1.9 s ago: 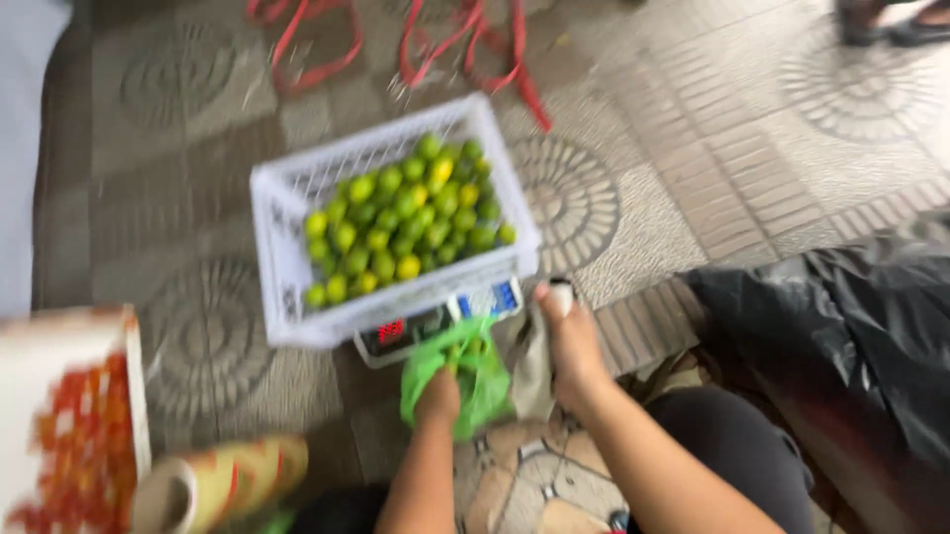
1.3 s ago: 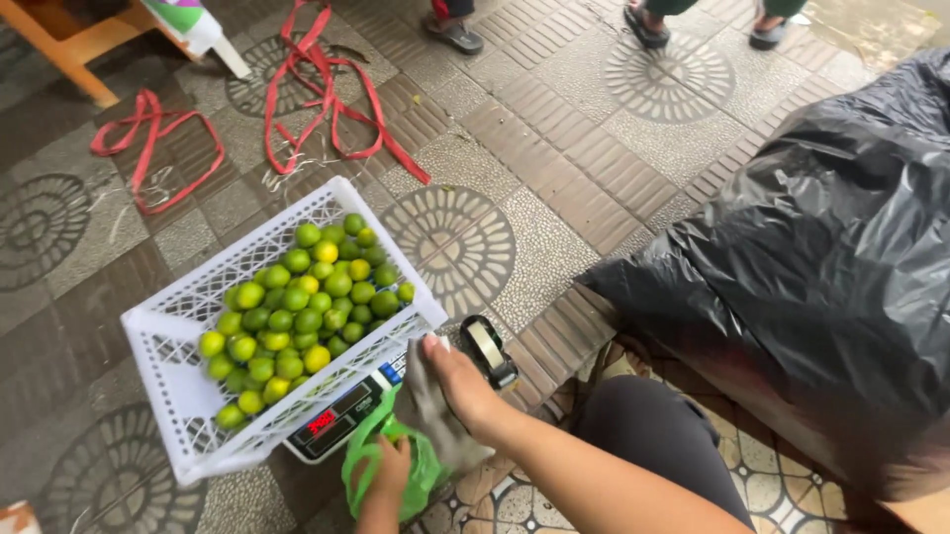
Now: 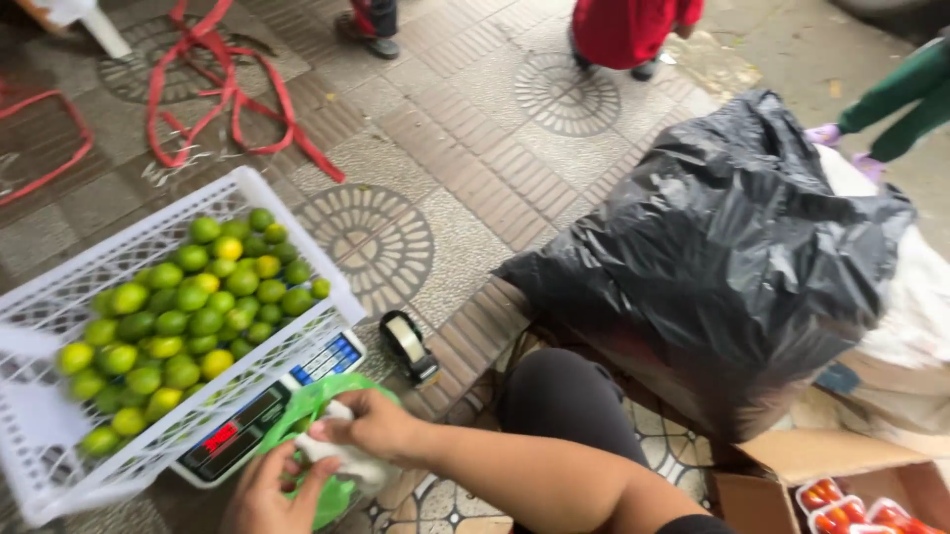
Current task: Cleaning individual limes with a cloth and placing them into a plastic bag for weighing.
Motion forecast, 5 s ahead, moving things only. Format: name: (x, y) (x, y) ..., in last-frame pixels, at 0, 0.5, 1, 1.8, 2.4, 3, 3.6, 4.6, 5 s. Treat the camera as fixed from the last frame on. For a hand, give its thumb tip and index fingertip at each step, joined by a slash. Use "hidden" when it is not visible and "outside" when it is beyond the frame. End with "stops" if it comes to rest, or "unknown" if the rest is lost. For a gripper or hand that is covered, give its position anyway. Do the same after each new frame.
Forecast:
off-white cloth: (347, 452) (384, 436) (390, 428) (381, 431) (373, 412) (377, 405) (374, 409) (391, 399) (387, 403)
yellow-green lime: (339, 457) (342, 420) (350, 418) (340, 413) (342, 388) (343, 391) (348, 420) (351, 400) (347, 384)
left hand: (337, 462)/(300, 445) (353, 426)/(333, 420) (350, 417)/(343, 404) (336, 422)/(331, 389) (327, 403)/(346, 412) (335, 398)/(344, 403) (341, 405)/(354, 418) (348, 416)/(352, 396) (329, 396)/(341, 369)
right hand: (310, 431)/(324, 435) (353, 384)/(351, 396) (358, 380)/(359, 395) (351, 370)/(345, 396) (348, 398)/(346, 380) (349, 398)/(346, 379) (348, 404)/(347, 392) (367, 377)/(369, 377) (358, 380)/(368, 382)

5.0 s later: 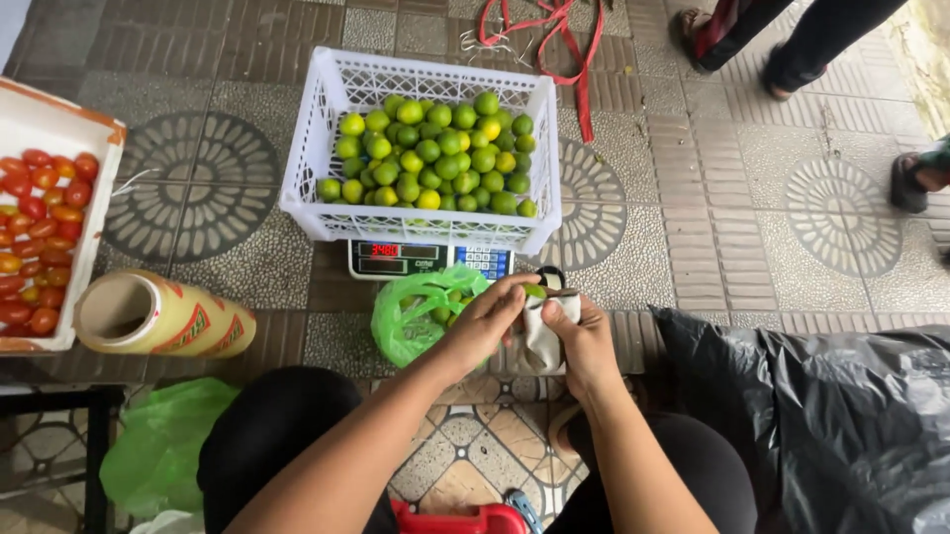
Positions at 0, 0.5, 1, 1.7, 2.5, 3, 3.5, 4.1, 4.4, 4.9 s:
off-white cloth: (545, 334) (554, 328) (547, 325) (544, 317) (520, 356) (556, 293) (551, 315) (549, 302) (539, 318) (536, 335)
left hand: (522, 291)/(538, 279) (425, 194)/(453, 214) (431, 315)/(425, 323) (442, 347)/(427, 333) (498, 341)/(496, 318) (535, 307)/(516, 306) (521, 329)/(512, 302) (536, 323)/(508, 308) (529, 327)/(506, 310) (512, 319)/(513, 298)
right hand: (541, 298)/(541, 306) (572, 287)/(567, 294) (565, 283)/(565, 290) (548, 279)/(544, 286) (518, 298)/(504, 311) (546, 271)/(545, 279) (548, 289)/(532, 290) (533, 285)/(539, 293) (533, 288)/(534, 300) (538, 293)/(519, 296)

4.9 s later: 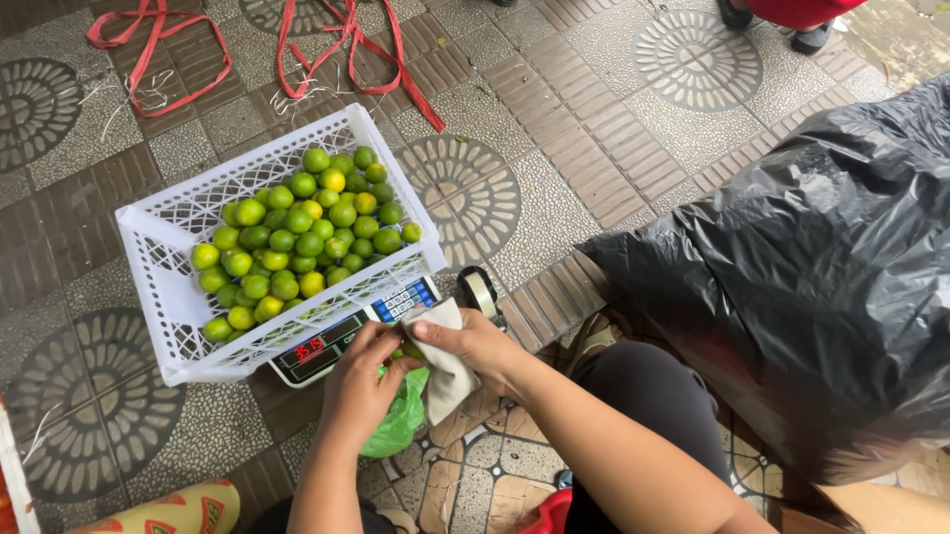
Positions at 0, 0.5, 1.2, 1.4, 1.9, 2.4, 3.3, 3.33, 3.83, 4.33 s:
off-white cloth: (444, 365) (446, 353) (435, 339) (430, 341) (450, 362) (455, 358) (464, 344) (464, 343) (467, 346) (476, 352)
green lime: (413, 350) (420, 343) hidden hidden hidden (424, 334) hidden hidden hidden hidden
left hand: (420, 360)/(412, 339) (430, 358)/(414, 318) (405, 338)/(428, 345) (403, 336)/(425, 339) (420, 359)/(409, 334) (426, 349)/(414, 317) (405, 386)/(401, 379) (399, 383)/(397, 380) (376, 416)/(387, 418) (380, 401)/(380, 404)
right hand: (418, 331)/(413, 337) (429, 313)/(427, 323) (406, 342)/(420, 329) (403, 346)/(413, 332) (413, 342)/(421, 327) (438, 305)/(433, 318) (457, 284)/(457, 298) (457, 284)/(457, 297) (458, 289)/(460, 297) (464, 296)/(461, 306)

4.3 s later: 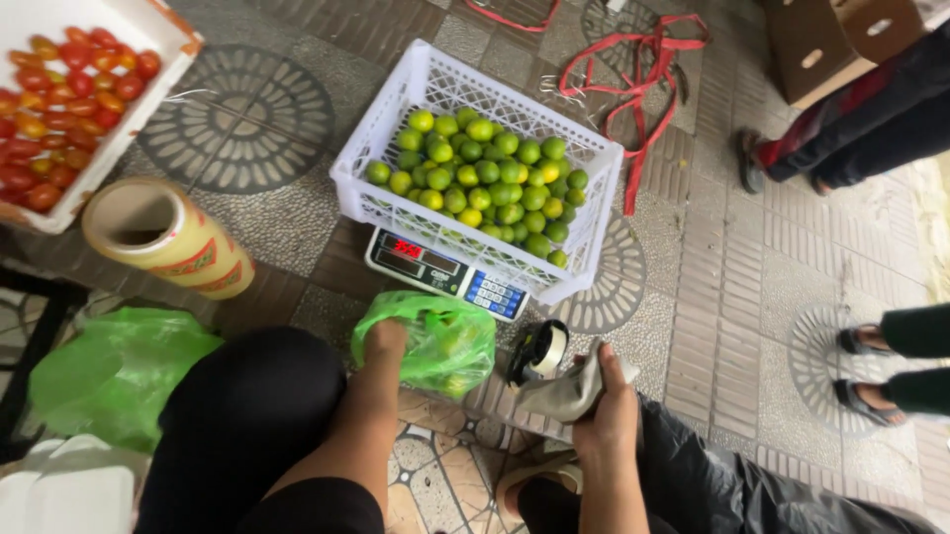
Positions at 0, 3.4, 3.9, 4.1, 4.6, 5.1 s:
off-white cloth: (568, 392) hidden hidden hidden (539, 369) (530, 375)
left hand: (397, 332)/(394, 334) (543, 314)/(548, 292) (542, 297)/(537, 342) (549, 310)/(544, 316) (543, 335)/(548, 317) (543, 331)/(552, 311)

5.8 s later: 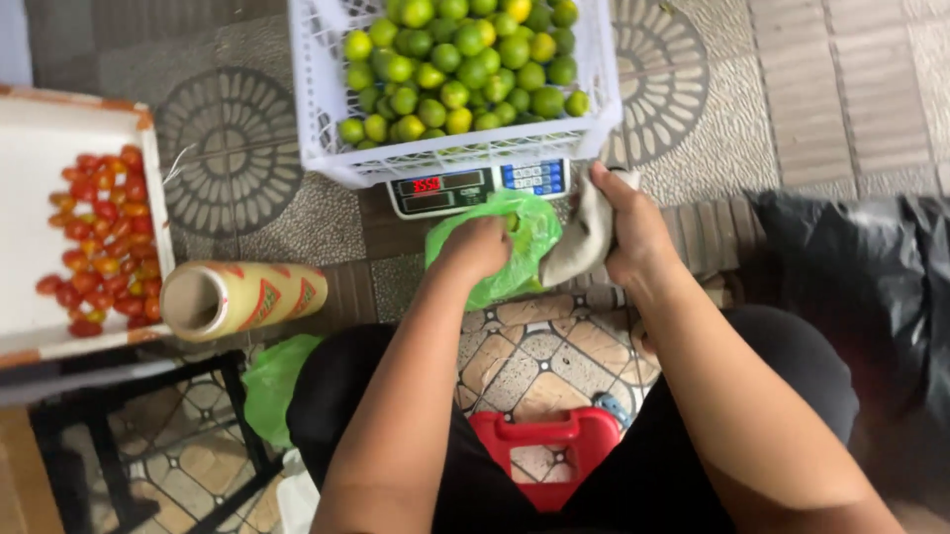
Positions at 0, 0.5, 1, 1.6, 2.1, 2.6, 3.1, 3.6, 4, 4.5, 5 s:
off-white cloth: (583, 237) (591, 222) (589, 224) (529, 266) (565, 245) (568, 259) (566, 256) (574, 250) (575, 250) (569, 265) (574, 248)
green lime: hidden hidden hidden hidden hidden (537, 208) (533, 211) (543, 221) stops
left hand: (507, 241)/(502, 244) (496, 283)/(491, 278) (503, 281)/(485, 278) (499, 232)/(510, 270) (538, 212)/(545, 219) (551, 219)/(551, 182) (560, 231)/(554, 191) (555, 233)/(549, 203) (547, 244)/(542, 202) (546, 238)/(544, 198) (554, 243)/(548, 212)
right hand: (589, 160)/(578, 180) (597, 152)/(592, 169) (587, 159)/(585, 174) (495, 257)/(504, 224) (537, 183)/(528, 209) (545, 182)/(543, 214) (552, 185)/(545, 212) (560, 191)/(559, 207) (551, 193)/(556, 202) (557, 180)/(552, 211) (554, 191)/(560, 200)

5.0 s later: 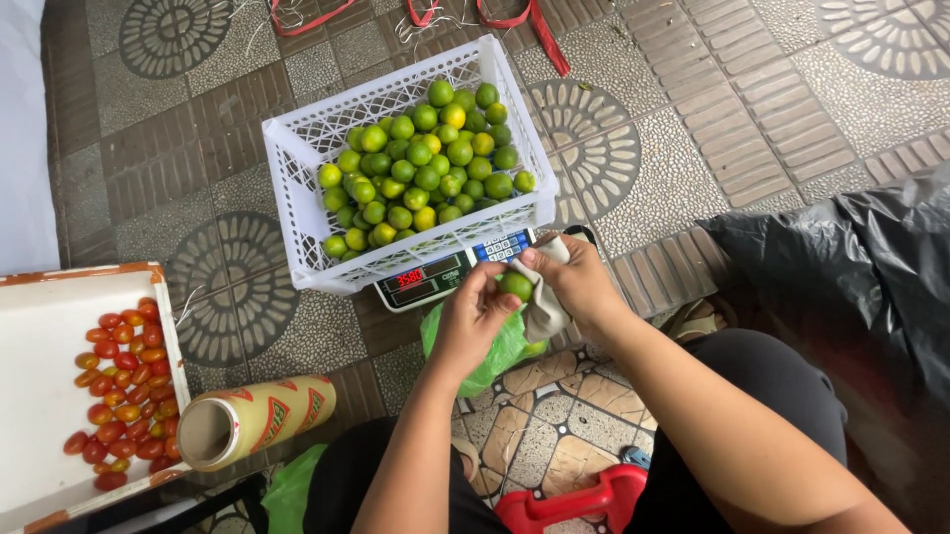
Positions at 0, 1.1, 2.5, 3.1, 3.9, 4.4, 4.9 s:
off-white cloth: (545, 298) (546, 303) (555, 269) (554, 290) (522, 312) (528, 301) (535, 289)
green lime: hidden hidden hidden hidden (477, 293) (488, 273) (502, 270)
left hand: (523, 298)/(514, 272) (527, 299)/(511, 259) (484, 317)/(488, 301) (523, 311)/(490, 307) (491, 316)/(482, 288) (511, 293)/(491, 246) (521, 286)/(501, 268)
right hand: (515, 254)/(524, 260) (516, 253)/(524, 269) (554, 208)/(554, 223) (540, 233)/(544, 241) (484, 278)/(484, 284) (497, 255)/(496, 266) (511, 249)/(510, 258)

